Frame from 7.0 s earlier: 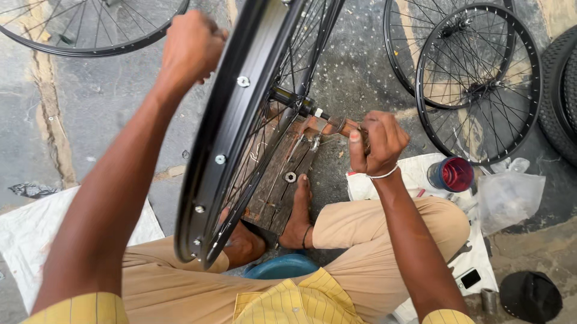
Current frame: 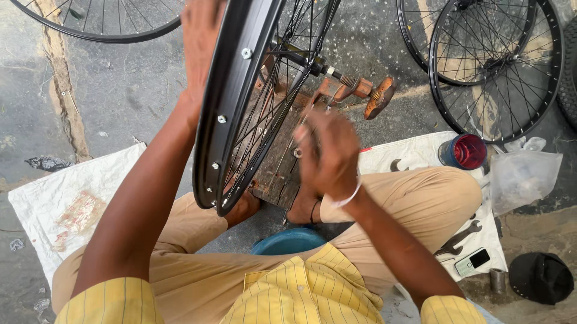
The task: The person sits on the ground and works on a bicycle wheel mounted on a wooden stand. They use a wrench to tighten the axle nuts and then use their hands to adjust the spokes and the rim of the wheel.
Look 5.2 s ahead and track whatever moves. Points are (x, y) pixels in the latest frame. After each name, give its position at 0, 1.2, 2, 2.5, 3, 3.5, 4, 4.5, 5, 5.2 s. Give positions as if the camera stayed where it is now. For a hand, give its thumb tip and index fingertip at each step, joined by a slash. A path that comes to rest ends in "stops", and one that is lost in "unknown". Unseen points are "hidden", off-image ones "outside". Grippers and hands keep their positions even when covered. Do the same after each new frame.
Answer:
black spoked bicycle wheel: (266, 76) (283, 74) (288, 69) (283, 72) (272, 85) (241, 92) (285, 73) stops
left hand: (263, 32)/outside (262, 57)/(261, 22) (258, 52)/(254, 27) (258, 46)/(266, 12) (260, 33)/(265, 26) (250, 41)/(248, 39) (274, 65)/(272, 57) (255, 114)/(255, 101) (275, 190)/(275, 174) (283, 233)/(281, 218)
right hand: (300, 126)/(305, 108) (329, 85)/(341, 61) (329, 75)/(336, 64) (325, 78)/(332, 67) (331, 66)/(334, 49) (524, 161)/(540, 156) (418, 202)/(419, 198) (375, 181)/(388, 179) (413, 185)/(433, 189) (429, 163)/(436, 164)

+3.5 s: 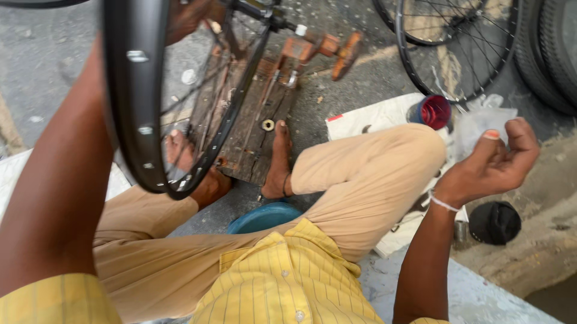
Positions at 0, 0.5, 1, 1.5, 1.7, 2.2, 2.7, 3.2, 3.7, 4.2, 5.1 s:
black spoked bicycle wheel: (194, 63) (226, 38) stops
flat dark multi-hole wrench: hidden (345, 161) hidden hidden hidden (303, 173) (277, 188) (270, 195) (51, 221) (253, 24) (231, 29)
silver open-ended spanner: hidden hidden hidden hidden hidden hidden (264, 176) (294, 184) (309, 175) (294, 198) (287, 164)
left hand: (202, 3)/(200, 2) (232, 32)/(229, 23) (212, 89)/(211, 74) (240, 174)/(238, 157) (250, 222)/(246, 205) (309, 195)/(310, 167) (234, 191)/(262, 189) (202, 210)/(236, 196) (23, 266)/(45, 257) (200, 55)/(197, 34) (209, 33)/(214, 13)
right hand: (490, 131)/(505, 125) (390, 178)/(390, 174) (348, 159)/(361, 157) (384, 161)/(403, 164) (400, 139)/(406, 139) (300, 220)/(303, 179) (273, 156)/(266, 161) (274, 195)/(277, 193) (305, 142)/(297, 142) (283, 172)/(280, 176) (286, 159)/(274, 158)

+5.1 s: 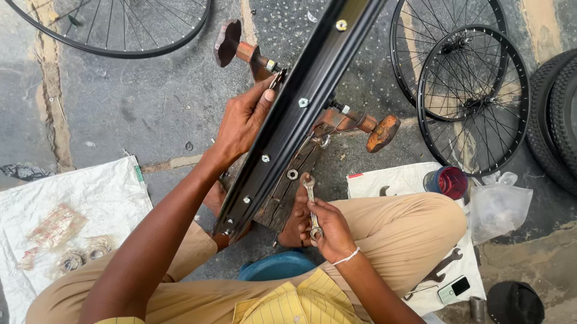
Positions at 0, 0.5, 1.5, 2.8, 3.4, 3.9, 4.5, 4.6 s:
flat dark multi-hole wrench: (275, 84) (276, 87) (259, 84) (259, 85) (254, 83) (268, 80) (245, 87) (213, 76)
silver open-ended spanner: (313, 209) (320, 205) (306, 211) (303, 215) (305, 211) (307, 211) (360, 202) (407, 148)
left hand: (271, 92)/(275, 75) (280, 96)/(279, 82) (258, 94)/(251, 94) (248, 110)/(240, 113) (241, 99)/(239, 97) (258, 97)/(255, 90) (234, 108)/(230, 114) (209, 100)/(207, 110)
right hand: (313, 204)/(301, 202) (319, 201)/(307, 199) (303, 205)/(291, 203) (299, 210)/(289, 207) (302, 207)/(291, 203) (304, 208)/(293, 205) (342, 195)/(337, 188) (372, 153)/(354, 141)

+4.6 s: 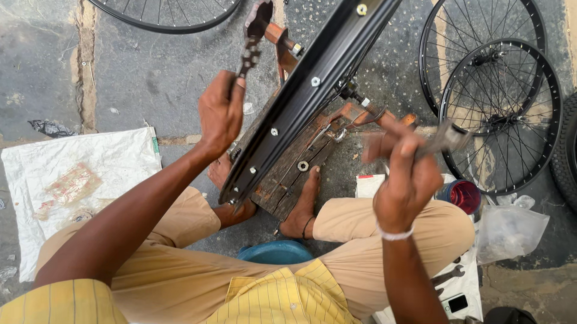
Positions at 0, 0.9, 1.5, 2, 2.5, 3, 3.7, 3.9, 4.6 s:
black spoked bicycle wheel: (316, 83) (335, 86) (330, 79) (327, 83) (331, 88) (334, 85) (312, 73) (313, 74) (326, 95)
silver open-ended spanner: (433, 144) (347, 174) (339, 171) (334, 187) (264, 248) (269, 232) (317, 157) (312, 146) (313, 144)
left hand: (242, 82)/(238, 91) (298, 70)/(310, 48) (315, 57)/(324, 40) (313, 52)/(288, 64) (308, 58)/(309, 62) (316, 66)/(319, 42) (297, 18)/(293, 15) (292, 55)/(309, 25) (307, 59)/(304, 55)
right hand: (397, 145)/(379, 133) (347, 180)/(355, 184) (340, 177)/(347, 182) (326, 192)/(324, 197) (245, 227)/(261, 224) (259, 219)/(265, 218) (322, 167)/(327, 167) (316, 161)/(323, 154) (442, 10)/(455, 10)

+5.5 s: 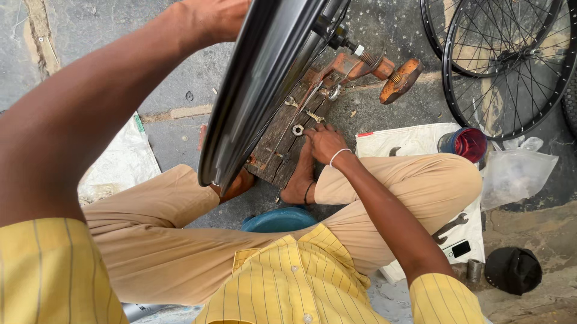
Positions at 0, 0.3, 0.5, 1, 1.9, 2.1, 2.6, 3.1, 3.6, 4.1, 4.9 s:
black spoked bicycle wheel: (270, 72) (271, 72) (280, 68) (275, 80) (257, 95) (254, 97) (260, 96) (269, 91) (260, 94) (300, 80) (362, 44)
small round metal spoke key: (298, 130) (297, 132) (297, 140) hidden hidden hidden hidden hidden hidden (288, 156) (314, 131)
left hand: (272, 25)/(268, 20) (272, 22)/(271, 1) (273, 17)/(276, 10) (192, 136)/(190, 126) (258, 166)/(255, 159) (259, 168)/(253, 161) (247, 170)/(230, 160) (252, 168)/(235, 152) (250, 177)/(240, 163) (261, 184)/(250, 153) (293, 159)/(251, 100)
right hand: (315, 143)/(307, 132) (305, 146)/(300, 133) (302, 149)/(300, 137) (289, 144)/(305, 151) (282, 125)/(305, 140) (282, 125)/(305, 139) (282, 125)/(305, 140) (282, 125)/(304, 140) (283, 126)/(304, 142) (286, 171)/(293, 145) (302, 130)/(303, 111)

